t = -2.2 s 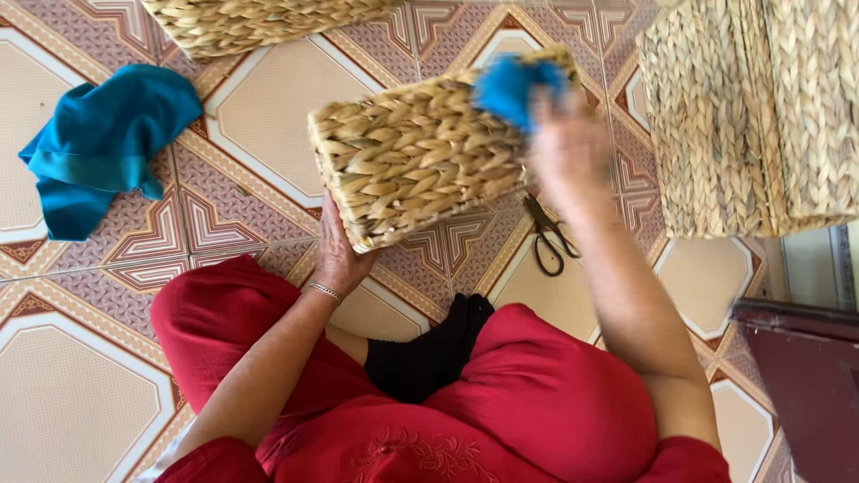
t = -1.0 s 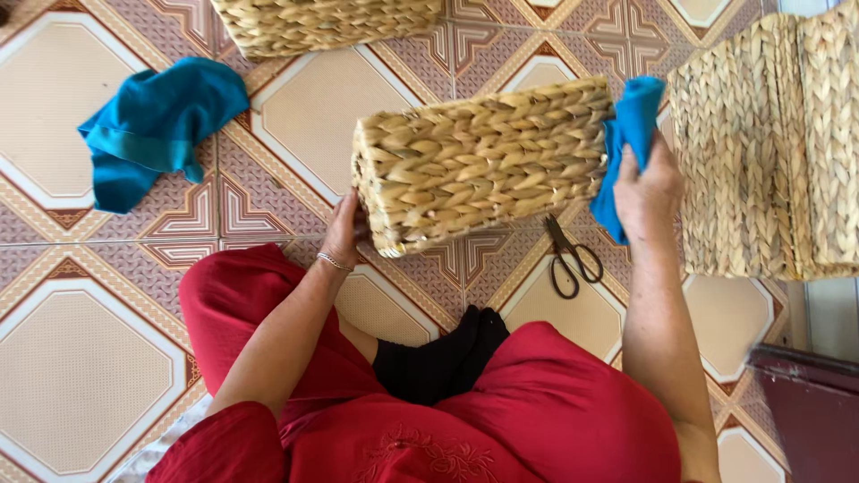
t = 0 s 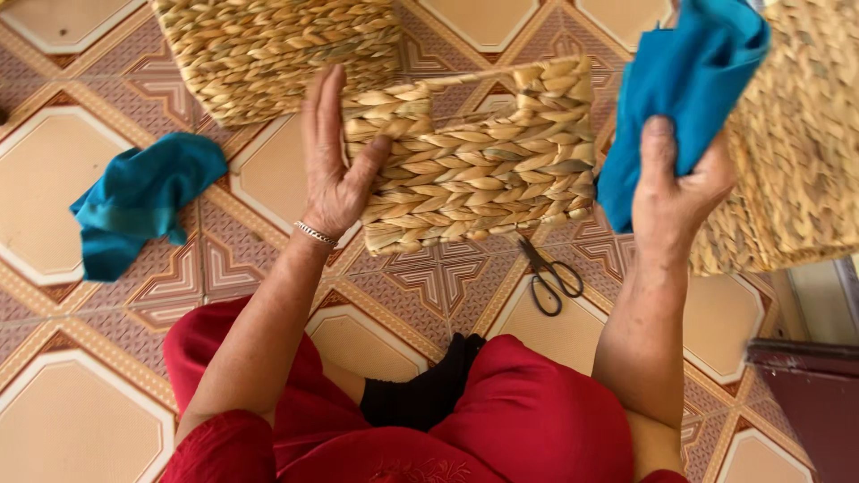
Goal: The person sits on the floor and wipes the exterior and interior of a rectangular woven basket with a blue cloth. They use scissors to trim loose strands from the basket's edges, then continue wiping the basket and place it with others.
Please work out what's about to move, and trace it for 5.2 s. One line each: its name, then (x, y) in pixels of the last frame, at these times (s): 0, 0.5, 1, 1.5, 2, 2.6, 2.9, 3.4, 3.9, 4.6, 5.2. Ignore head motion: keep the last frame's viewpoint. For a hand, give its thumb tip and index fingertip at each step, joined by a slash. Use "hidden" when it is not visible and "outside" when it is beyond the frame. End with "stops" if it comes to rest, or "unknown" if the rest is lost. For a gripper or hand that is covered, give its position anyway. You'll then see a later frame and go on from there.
rectangular woven basket: (470, 158) (553, 162) (491, 148) (486, 147) (512, 124) (491, 104) (441, 123) (423, 144) (419, 221) (417, 212) (438, 226)
blue cloth: (678, 101) (461, 156) (555, 93) (549, 99) (418, 180) (410, 168) (536, 85) (560, 146) (508, 177) (307, 282) (381, 193)
left hand: (385, 139)/(332, 71) (457, 133)/(447, 125) (421, 98)/(424, 113) (416, 102)/(414, 117) (413, 113)/(402, 106) (375, 75)/(378, 103) (349, 54)/(354, 74) (280, 179)/(308, 149) (322, 291)/(335, 287) (318, 259)/(322, 246) (327, 258)/(330, 246)
right hand: (657, 122)/(662, 120) (465, 200)/(483, 155) (557, 142)/(582, 90) (564, 135)/(572, 102) (441, 205)/(439, 166) (443, 181)/(443, 152) (544, 117)/(561, 82) (556, 143)/(565, 125) (505, 206)/(527, 154) (367, 299)/(332, 279) (401, 229)/(384, 207)

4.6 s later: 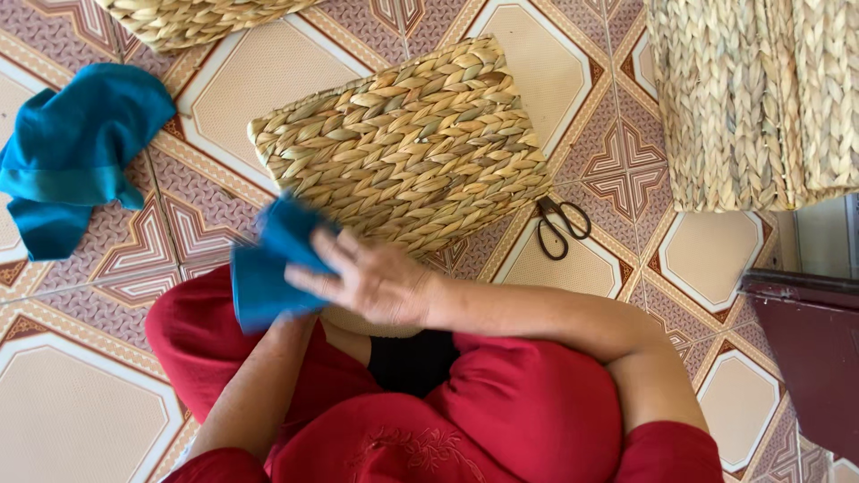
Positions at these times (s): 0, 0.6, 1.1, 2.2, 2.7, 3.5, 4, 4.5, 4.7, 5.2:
rectangular woven basket: (403, 150) (429, 167) (395, 158) (405, 154) (418, 114) (423, 133) (426, 139) (410, 142) (402, 146) (405, 146)
blue cloth: (279, 264) (358, 137) (539, 116) (551, 144) (312, 238) (275, 181) (345, 68) (526, 82) (440, 135) (515, 132)
left hand: (289, 219)/(292, 197) (299, 216)/(301, 195) (289, 213)/(289, 191) (342, 226)/(305, 189) (295, 211)/(328, 192) (288, 180)/(286, 154) (296, 172)/(296, 152) (296, 171)/(283, 148) (292, 169)/(280, 147) (292, 165)/(281, 147)
right hand: (355, 273)/(309, 261) (387, 183)/(364, 157) (543, 157)/(549, 114) (549, 149)/(559, 126) (364, 242)/(324, 244) (334, 165)/(281, 164) (376, 114)/(355, 76) (541, 126)/(535, 65) (458, 183)/(447, 148) (529, 153)/(530, 120)

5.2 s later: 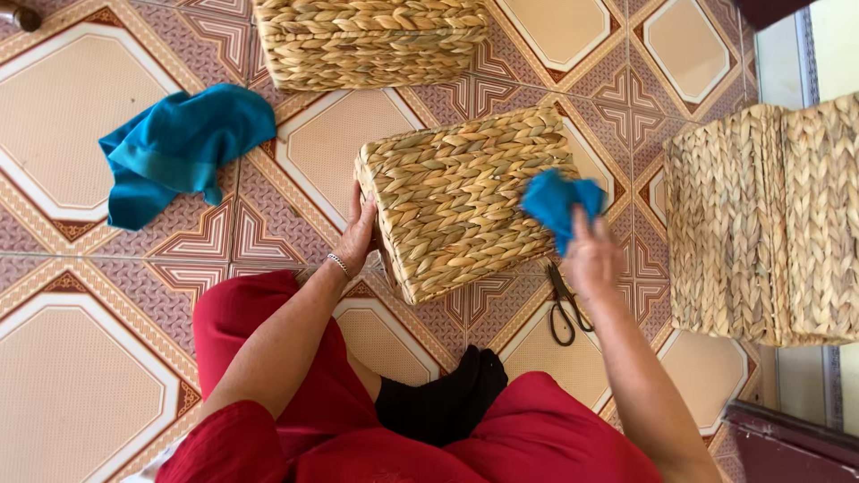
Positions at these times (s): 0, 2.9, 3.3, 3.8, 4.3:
rectangular woven basket: (463, 201) (445, 188) (470, 169) (445, 168) (448, 161)
blue cloth: (561, 205) (553, 109) (394, 208) (548, 174) (552, 169)
left hand: (371, 195)/(357, 182) (369, 180)/(384, 183) (363, 175)/(382, 177) (367, 171)/(381, 171) (369, 164)/(381, 165)
right hand: (570, 224)/(575, 198) (538, 126)/(533, 128) (406, 244)/(402, 217) (537, 208)/(547, 189) (559, 200)/(561, 189)

